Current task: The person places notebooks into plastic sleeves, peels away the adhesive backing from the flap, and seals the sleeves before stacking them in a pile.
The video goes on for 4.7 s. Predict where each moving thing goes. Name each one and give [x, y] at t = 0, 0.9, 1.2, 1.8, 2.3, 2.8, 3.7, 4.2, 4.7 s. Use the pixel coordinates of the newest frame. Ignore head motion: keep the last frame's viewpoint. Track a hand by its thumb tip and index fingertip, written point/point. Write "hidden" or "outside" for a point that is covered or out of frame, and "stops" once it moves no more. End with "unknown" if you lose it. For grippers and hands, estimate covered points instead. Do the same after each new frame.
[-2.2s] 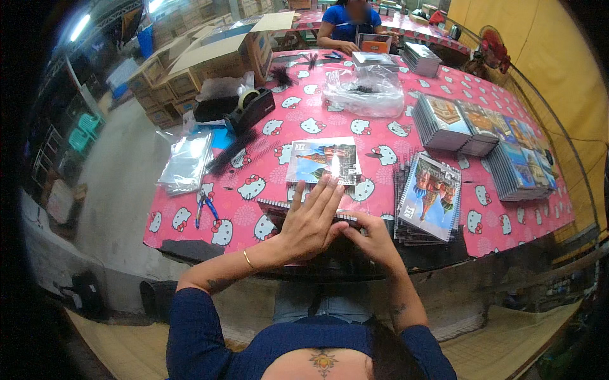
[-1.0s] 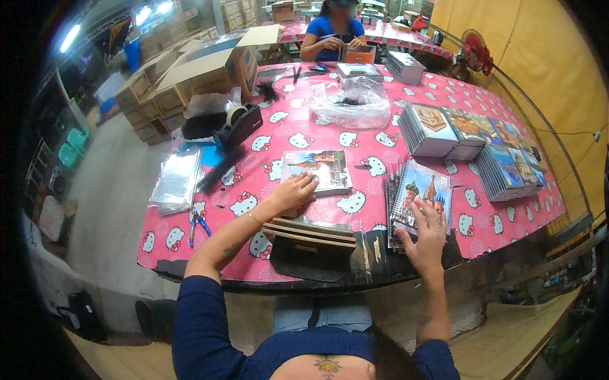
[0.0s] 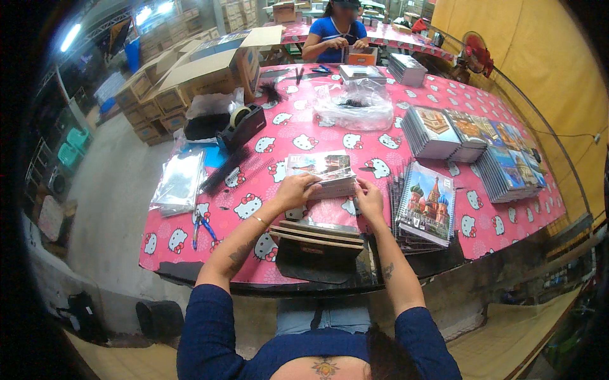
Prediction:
cathedral-cover notebook: [322, 168] [321, 166] [323, 169] [341, 185] [344, 222] [349, 228] [328, 232] [337, 231] [340, 228]
black spiral coil: hidden hidden hidden hidden hidden hidden [263, 170] [246, 234] [247, 227]
left hand: [319, 188]/[318, 180] [319, 174]/[317, 173] [322, 179]/[321, 176] [320, 184]/[331, 168] [327, 215]/[358, 200] [335, 224]/[348, 210] [275, 162]/[273, 151] [277, 231]/[275, 223] [284, 231]/[283, 219]
right hand: [355, 186]/[358, 180] [354, 178]/[358, 176] [356, 172]/[360, 170] [366, 195]/[372, 177] [368, 238]/[374, 222] [364, 247]/[371, 230] [330, 248]/[336, 216] [296, 225]/[297, 219] [297, 227]/[297, 221]

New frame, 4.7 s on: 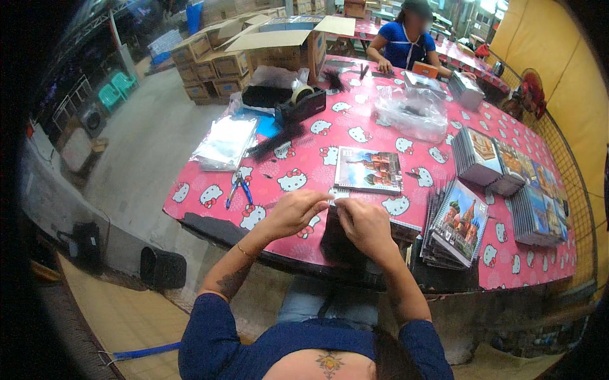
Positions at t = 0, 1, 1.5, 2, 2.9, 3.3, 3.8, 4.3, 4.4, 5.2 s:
cathedral-cover notebook: [379, 221] [365, 225] [371, 229] [367, 227] [345, 222] [335, 218] [338, 216] [400, 217] [446, 201] [459, 218]
black spiral coil: [290, 198] [307, 200] [313, 204] [348, 210] [343, 212] [339, 209] [341, 208] [411, 203] [456, 193] [480, 225]
left hand: [325, 211]/[328, 199] [351, 236]/[348, 199] [360, 239]/[362, 200] [356, 259]/[366, 227] [364, 242]/[369, 204] [368, 259]/[378, 223] [374, 228]/[374, 218] [380, 160]/[388, 154] [364, 164]/[369, 157] [358, 176]/[359, 174]
right hand: [340, 210]/[342, 204] [377, 227]/[371, 214] [373, 228]/[372, 210] [384, 241]/[392, 223] [372, 236]/[369, 225] [368, 238]/[366, 224] [387, 227]/[387, 225] [427, 232]/[427, 216] [459, 229]/[463, 213] [472, 226]/[485, 216]

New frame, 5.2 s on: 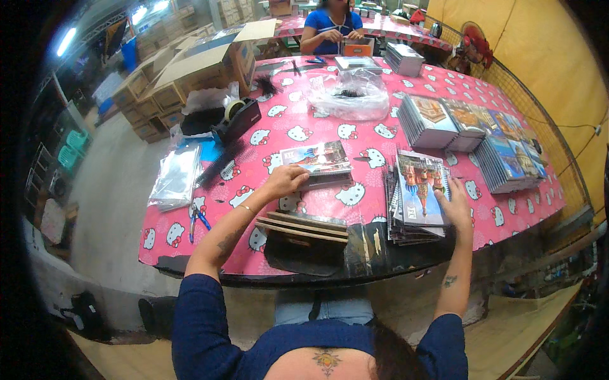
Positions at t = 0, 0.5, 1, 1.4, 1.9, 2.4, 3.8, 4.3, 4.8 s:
cathedral-cover notebook: [316, 161] [334, 194] [328, 215] [332, 221] [305, 226] [326, 223] [324, 224] [326, 224] [318, 230]
black spiral coil: hidden hidden hidden hidden hidden [224, 180] [249, 220] [253, 216] [261, 212]
left hand: [306, 176]/[307, 173] [308, 169]/[305, 164] [302, 201]/[303, 191] [306, 213]/[311, 202] [278, 237]/[262, 211] [244, 159]/[240, 158] [281, 219]/[279, 211] [303, 238]/[277, 208] [308, 235]/[293, 202]
right hand: [438, 193]/[451, 179] [362, 214]/[374, 191] [359, 233]/[362, 221] [363, 237]/[367, 225] [324, 246]/[348, 212] [343, 238]/[350, 213] [296, 221]/[296, 211] [300, 221]/[296, 210] [327, 223]/[318, 211]

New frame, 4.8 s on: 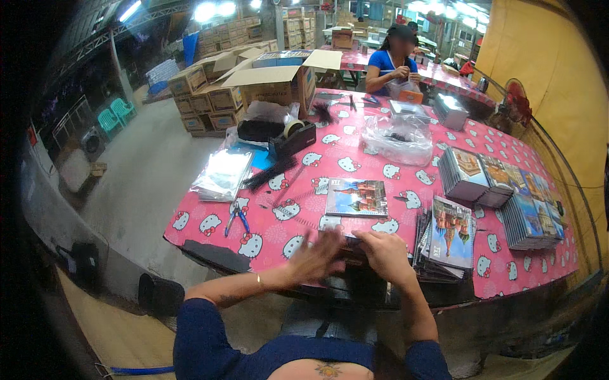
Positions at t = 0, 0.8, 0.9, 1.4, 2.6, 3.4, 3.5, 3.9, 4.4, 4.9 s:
cathedral-cover notebook: [355, 250] [369, 250] [363, 246] [353, 243] [344, 236] [347, 238] [347, 238] [463, 197] [455, 231] [457, 234]
black spiral coil: [305, 223] [322, 234] [332, 228] [335, 229] [342, 228] [347, 232] [345, 232] [488, 163] [433, 224] [439, 229]
left hand: [342, 254]/[337, 221] [357, 268]/[359, 233] [359, 272]/[363, 237] [355, 281]/[361, 246] [373, 271]/[374, 234] [369, 253]/[373, 243] [362, 249]/[369, 240] [411, 197]/[422, 172] [349, 213]/[353, 206] [353, 187]/[352, 183]
right hand: [364, 246]/[358, 233] [381, 257]/[396, 226] [379, 255]/[394, 229] [373, 257]/[381, 241] [368, 257]/[365, 246] [385, 247]/[387, 245] [383, 246]/[388, 240] [465, 236]/[478, 218] [441, 228]/[430, 220] [383, 213]/[406, 194]

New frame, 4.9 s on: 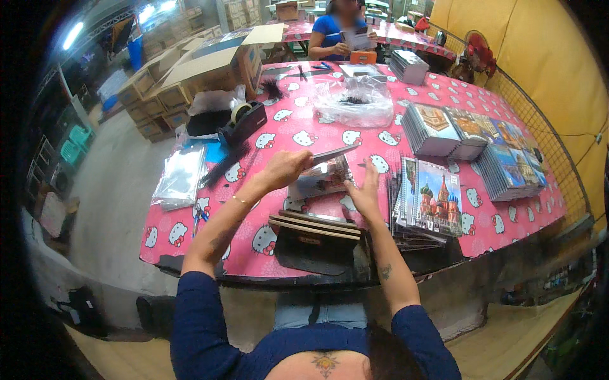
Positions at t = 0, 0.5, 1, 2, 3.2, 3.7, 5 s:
cathedral-cover notebook: [318, 171] [340, 217] [315, 227] [331, 228] [329, 228] [317, 232] [323, 231]
black spiral coil: hidden hidden hidden [244, 229] [258, 223] [253, 222] [282, 222]
left hand: [307, 165]/[306, 160] [307, 208]/[319, 197] [283, 232]/[277, 209] [271, 227]/[269, 220] [304, 246]/[280, 215] [309, 252]/[291, 217] [330, 258]/[321, 220]
right hand: [346, 184]/[368, 159] [359, 236]/[361, 225] [337, 240]/[350, 214] [292, 223]/[292, 217] [307, 222]/[305, 216] [325, 226]/[315, 215] [347, 232]/[351, 222]

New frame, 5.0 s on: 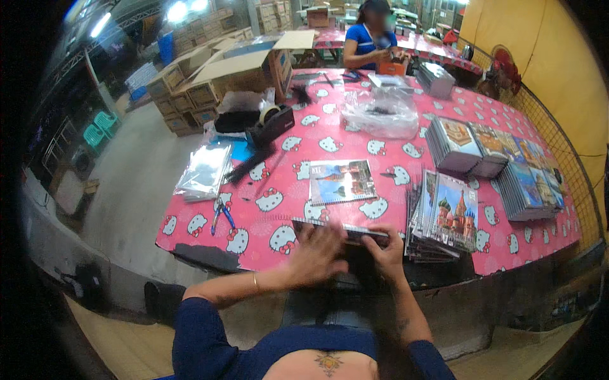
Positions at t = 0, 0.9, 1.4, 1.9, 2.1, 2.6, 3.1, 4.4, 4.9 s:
cathedral-cover notebook: [343, 235] [332, 229] [328, 227] [330, 228] [330, 228] [426, 196] [455, 205] [452, 210] [452, 210]
cathedral-cover notebook: [343, 181] [343, 181] [343, 181] [343, 181] [343, 181] [343, 181] [346, 187] [379, 209] [361, 235]
black spiral coil: [304, 221] [326, 219] [328, 218] [331, 222] [331, 221] [452, 171] [477, 209] [474, 215] [474, 215]
left hand: [346, 262]/[342, 223] [357, 268]/[355, 229] [364, 261]/[361, 220] [362, 240]/[363, 226] [362, 235]/[361, 230] [387, 238]/[401, 205] [339, 188]/[331, 167] [345, 212]/[362, 198] [332, 226]/[337, 192]
right hand: [365, 238]/[371, 229] [362, 242]/[358, 233] [362, 245]/[358, 235] [371, 244]/[368, 233] [375, 239]/[375, 235] [391, 248]/[418, 218] [468, 216]/[488, 193] [401, 218]/[408, 204] [367, 246]/[380, 229]

